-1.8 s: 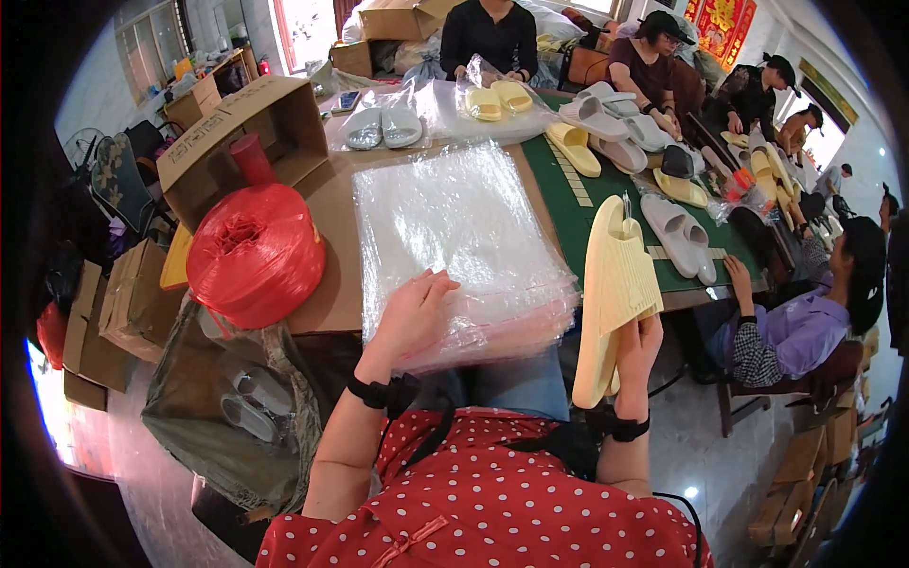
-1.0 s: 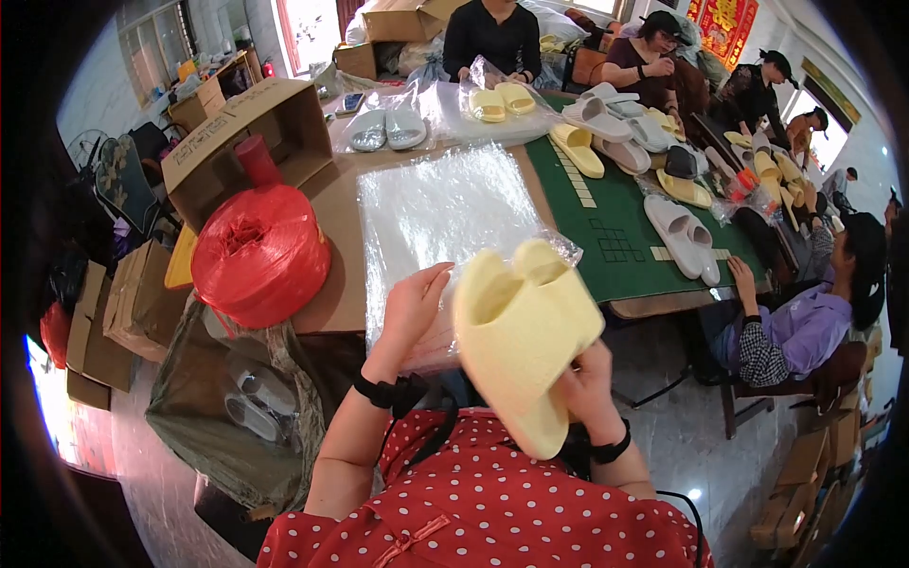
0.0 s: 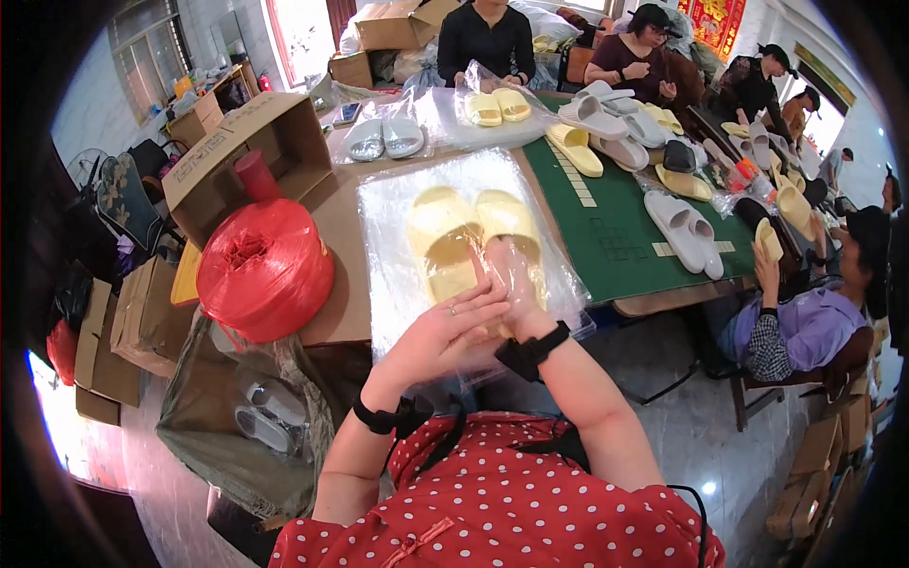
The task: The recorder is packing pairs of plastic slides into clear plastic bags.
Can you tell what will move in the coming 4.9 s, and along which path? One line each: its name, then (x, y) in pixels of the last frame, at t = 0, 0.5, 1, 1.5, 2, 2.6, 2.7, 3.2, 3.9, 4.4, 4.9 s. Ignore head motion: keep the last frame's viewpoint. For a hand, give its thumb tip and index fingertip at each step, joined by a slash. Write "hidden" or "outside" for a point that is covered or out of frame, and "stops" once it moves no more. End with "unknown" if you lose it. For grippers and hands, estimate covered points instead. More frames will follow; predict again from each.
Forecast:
pair of yellow slides: (476, 253) (455, 252) (474, 254) (470, 260) (458, 251) (451, 252) stops
left hand: (481, 334)/(506, 306) (465, 333)/(492, 322) (429, 345)/(430, 298) (386, 332)/(395, 300) (389, 341)/(396, 301) (396, 336)/(404, 300) (393, 335)/(402, 300) (373, 366)/(378, 328) (390, 334)/(395, 333) (396, 299)/(398, 309) (412, 301)/(401, 271)
right hand: (474, 249)/(487, 258) (448, 256)/(453, 259) (472, 349)/(471, 308) (535, 289)/(549, 254) (518, 252)/(535, 232) (513, 260)/(529, 233) (513, 268)/(528, 238) (572, 325)/(553, 300) (568, 305)/(567, 305) (522, 291)/(522, 271) (468, 325)/(456, 298)

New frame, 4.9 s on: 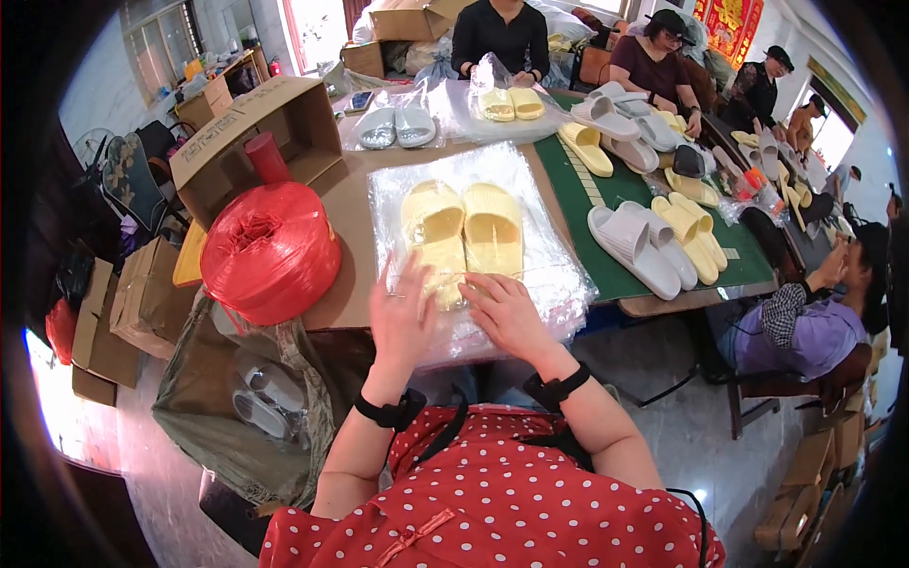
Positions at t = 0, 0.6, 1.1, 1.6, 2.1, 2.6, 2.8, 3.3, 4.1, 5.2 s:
pair of yellow slides: (462, 241) (462, 241) (464, 245) (466, 206) (465, 211) (366, 234) (180, 306) hidden hidden hidden
clear plastic bag: (463, 239) (465, 240) (465, 237) (460, 196) (455, 202) (373, 224) (181, 300) hidden hidden hidden
pair of light grey slides: (641, 248) (641, 248) (641, 248) (641, 248) (641, 248) (641, 248) (641, 248) (641, 248) (641, 248) (617, 246)
left hand: (420, 289)/(411, 258) (440, 300)/(404, 265) (445, 296)/(408, 262) (437, 295)/(394, 243) (446, 309)/(439, 272) (409, 330)/(398, 295) (256, 350)/(232, 343) (328, 381)/(334, 378) (269, 375)/(265, 385) (461, 326)/(456, 290)
right hand: (475, 316)/(464, 288) (512, 284)/(537, 255) (502, 279)/(518, 261) (522, 266)/(535, 237) (512, 280)/(549, 235) (486, 324)/(503, 261) (506, 285)/(524, 242) (506, 296)/(524, 264) (487, 300)/(508, 267) (622, 257)/(639, 250)

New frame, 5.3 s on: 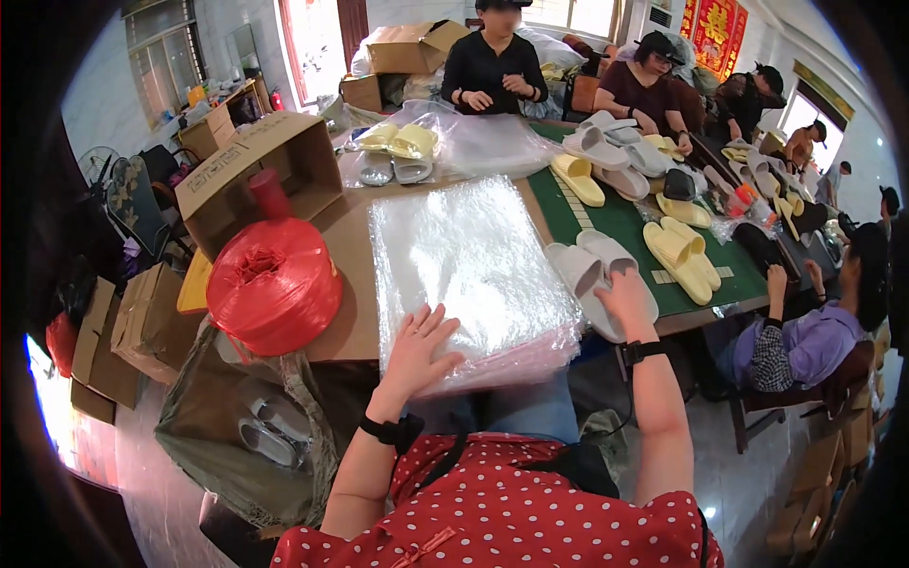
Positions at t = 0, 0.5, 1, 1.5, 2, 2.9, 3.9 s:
pair of light grey slides: (599, 281) (614, 275) (473, 291) (523, 293) (613, 321) (601, 329) (538, 367)
left hand: (460, 357)/(454, 323) (462, 356)/(458, 322) (451, 358)/(450, 327) (462, 360)/(455, 323) (466, 352)/(461, 311) (456, 313)/(464, 313) (500, 346)/(522, 321)
right hand: (595, 290)/(614, 281) (619, 273)/(630, 278) (490, 288)/(505, 293) (527, 286)/(539, 294) (628, 317)/(629, 328) (620, 334)/(618, 325) (531, 369)/(541, 362)

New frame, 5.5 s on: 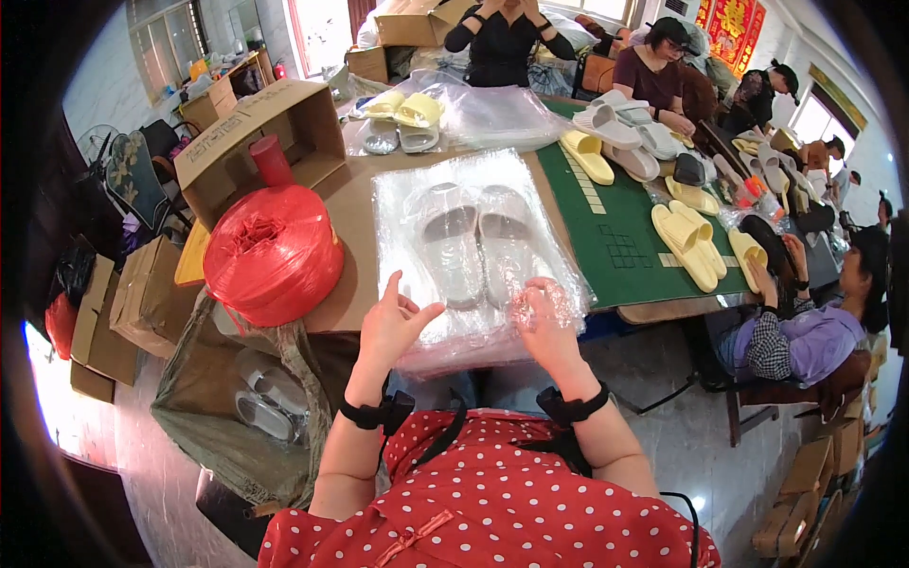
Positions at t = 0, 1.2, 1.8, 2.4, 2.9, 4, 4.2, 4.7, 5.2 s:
pair of light grey slides: (476, 246) (476, 246) (476, 246) (471, 221) (460, 247) stops
clear plastic bag: (472, 253) (466, 255) (467, 251) (473, 225) (462, 244) stops
left hand: (439, 308)/(397, 273) (397, 296)/(381, 278) (398, 306)/(399, 302) (386, 256)/(393, 251) (395, 302)/(376, 266) (423, 292)/(388, 269) (432, 298)/(396, 267) (437, 283)/(408, 253) (436, 283)/(434, 270)
right hand: (519, 311)/(522, 297) (543, 372)/(539, 375) (556, 299)/(549, 296) (581, 239)/(577, 235) (549, 280)/(552, 249) (484, 317)/(485, 282) stops

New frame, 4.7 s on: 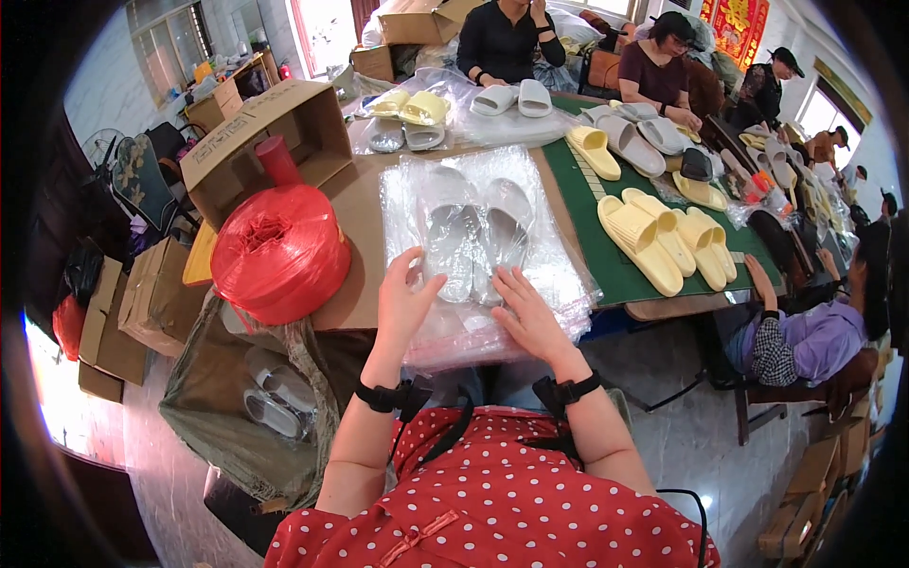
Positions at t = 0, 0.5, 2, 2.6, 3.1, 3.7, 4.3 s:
pair of light grey slides: (474, 237) (468, 238) (467, 244) (462, 261) (460, 258) (415, 240) (497, 238)
clear plastic bag: (472, 231) (470, 235) (461, 237) (465, 253) (467, 253) (418, 236) (488, 235)
left hand: (445, 280)/(417, 250) (445, 280)/(443, 267) (434, 328)/(434, 297) (426, 313)/(437, 292) (445, 329)/(468, 319) (442, 329)/(442, 296) (474, 349)/(470, 322)
right hand: (495, 313)/(497, 279) (498, 312)/(500, 278) (517, 322)/(531, 284) (522, 334)/(523, 317) (516, 342)/(522, 308) (538, 332)/(550, 298) (529, 318)/(543, 284)

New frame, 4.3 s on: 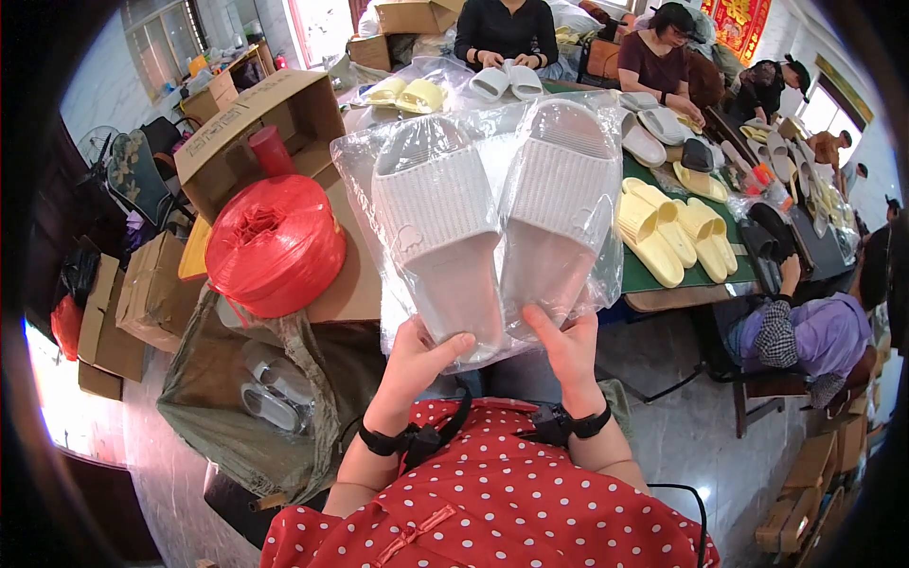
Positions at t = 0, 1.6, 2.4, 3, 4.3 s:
pair of light grey slides: (494, 227) (280, 365) (275, 390) hidden hidden
clear plastic bag: (486, 224) (278, 363) (275, 387) hidden hidden
pair of yellow slides: (653, 231) (653, 231) (653, 231) (653, 231) (609, 245)
left hand: (471, 341)/(467, 313) (305, 382)/(293, 382) (299, 387)/(293, 397) (454, 314)/(450, 276) (456, 311)/(450, 276)
right hand: (528, 309)/(542, 274) (512, 297)/(527, 269) (491, 304)/(510, 277) (497, 302)/(513, 277) (603, 273)/(631, 264)

